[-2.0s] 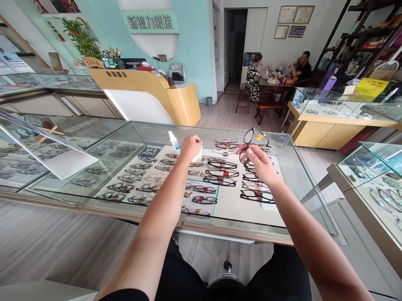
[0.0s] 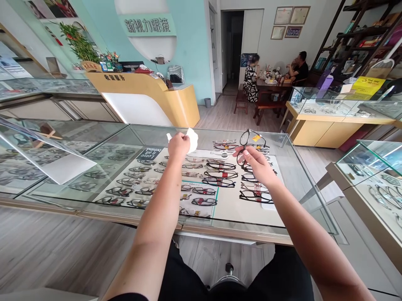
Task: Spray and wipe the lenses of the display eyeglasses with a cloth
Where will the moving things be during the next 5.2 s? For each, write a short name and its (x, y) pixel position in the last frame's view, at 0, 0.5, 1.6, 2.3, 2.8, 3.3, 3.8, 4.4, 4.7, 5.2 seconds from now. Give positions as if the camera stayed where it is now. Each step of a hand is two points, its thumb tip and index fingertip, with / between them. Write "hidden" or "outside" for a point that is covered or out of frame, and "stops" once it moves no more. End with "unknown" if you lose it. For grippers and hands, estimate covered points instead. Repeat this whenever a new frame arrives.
black round eyeglasses with yellow tag: (244, 147) (243, 149) (238, 154) stops
cream cleaning cloth: (191, 140) (218, 144) (229, 147) (233, 150) (232, 153) stops
left hand: (187, 138)/(187, 139) (217, 130)/(210, 135) (228, 143)/(229, 142) (238, 148)/(234, 147) (239, 153)/(235, 155) (236, 146)/(233, 154) (244, 153)/(237, 154) (238, 147)/(233, 151) (244, 157)/(234, 153) (232, 144)/(230, 156)
right hand: (242, 150)/(237, 155) (242, 150)/(239, 163) (236, 154)/(230, 164) (236, 155)/(232, 168) (235, 157)/(232, 172) (234, 159)/(234, 174) (231, 164)/(236, 172) (241, 155)/(237, 166) (238, 158)/(237, 171) (238, 158)/(235, 170)

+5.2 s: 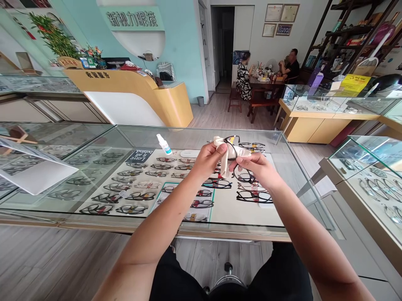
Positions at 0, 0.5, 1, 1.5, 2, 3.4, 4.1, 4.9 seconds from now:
black round eyeglasses with yellow tag: (234, 156) (235, 155) (234, 156) (235, 155) (233, 156) (238, 147) (238, 147) (244, 145)
cream cleaning cloth: (226, 154) (228, 151) (226, 157) (228, 152) (226, 157) (235, 169) (235, 170) (234, 166)
left hand: (227, 144)/(226, 157) (237, 156)/(231, 156) (227, 143)/(226, 157) (235, 155)/(230, 155) (226, 141)/(226, 157) (240, 155)/(235, 165) (244, 162)/(239, 165) (242, 160)/(238, 165)
right hand: (233, 159)/(231, 172) (233, 158)/(231, 173) (231, 160)/(229, 174) (235, 155)/(229, 170) (232, 158)/(227, 172) (241, 150)/(227, 153) (239, 151)/(227, 155) (247, 142)/(235, 150)

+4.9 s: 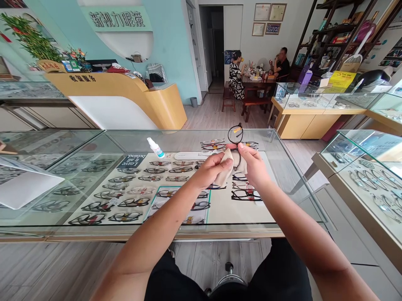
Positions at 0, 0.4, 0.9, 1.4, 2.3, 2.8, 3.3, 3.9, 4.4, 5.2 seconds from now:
black round eyeglasses with yellow tag: (236, 145) (235, 145) (232, 148) (234, 146) (232, 146) (233, 145) (233, 146) (234, 145) (250, 134) (238, 148)
cream cleaning cloth: (227, 166) (227, 167) (225, 169) (225, 168) (226, 167) (225, 166) (223, 166) (224, 166) (183, 142) (171, 159)
left hand: (234, 160)/(231, 166) (235, 160)/(234, 159) (229, 154)/(231, 161) (231, 160)/(232, 164) (226, 152)/(230, 161) (236, 163)/(233, 161) (229, 155)/(232, 158) (223, 149)/(224, 158) (178, 130)/(179, 140) (210, 147)/(199, 126)
right hand: (238, 142)/(227, 150) (235, 145)/(225, 153) (231, 151)/(218, 157) (234, 146)/(224, 152) (230, 151)/(218, 159) (233, 147)/(221, 151) (233, 148)/(220, 148) (232, 148)/(220, 148) (252, 134)/(242, 138) (242, 147)/(238, 160)

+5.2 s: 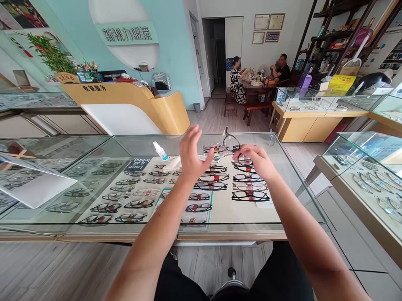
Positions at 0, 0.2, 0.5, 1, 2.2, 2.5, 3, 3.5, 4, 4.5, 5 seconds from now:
black round eyeglasses with yellow tag: (237, 150) (232, 158) (232, 160) (236, 158) (235, 92) (236, 93) (236, 92) (238, 93) (238, 93) (237, 93) (234, 91)
left hand: (212, 150)/(201, 130) (228, 161)/(218, 137) (228, 161)/(222, 142) (231, 160)/(223, 140) (229, 106)/(207, 83) (226, 105)/(208, 81) (225, 104)/(206, 85) (228, 108)/(205, 85) (228, 107)/(206, 85) (227, 107)/(205, 85) (225, 106)/(203, 85)
right hand: (241, 149)/(237, 162) (237, 156)/(233, 168) (237, 159)/(234, 170) (240, 156)/(237, 168) (254, 105)/(262, 85) (252, 105)/(259, 88) (252, 104)/(260, 85) (254, 106)/(263, 81) (253, 106)/(261, 84) (251, 106)/(261, 86) (253, 105)/(258, 80)

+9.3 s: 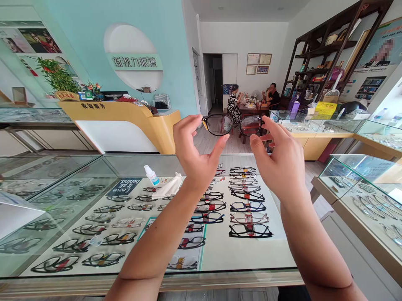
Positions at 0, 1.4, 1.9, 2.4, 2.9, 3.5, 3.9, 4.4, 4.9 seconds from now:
left hand: (229, 139)/(201, 117) (226, 137)/(196, 118) (227, 137)/(198, 120) (228, 138)/(198, 120) (228, 137)/(198, 119) (223, 135)/(193, 113) (222, 136)/(190, 113) (226, 137)/(196, 114) (227, 136)/(201, 115)
right hand: (254, 136)/(256, 116) (252, 137)/(253, 111) (250, 134)/(255, 111) (253, 134)/(254, 110) (253, 134)/(254, 110) (252, 135)/(252, 109) (267, 124)/(257, 110) (270, 125)/(252, 111) (270, 124)/(255, 115)

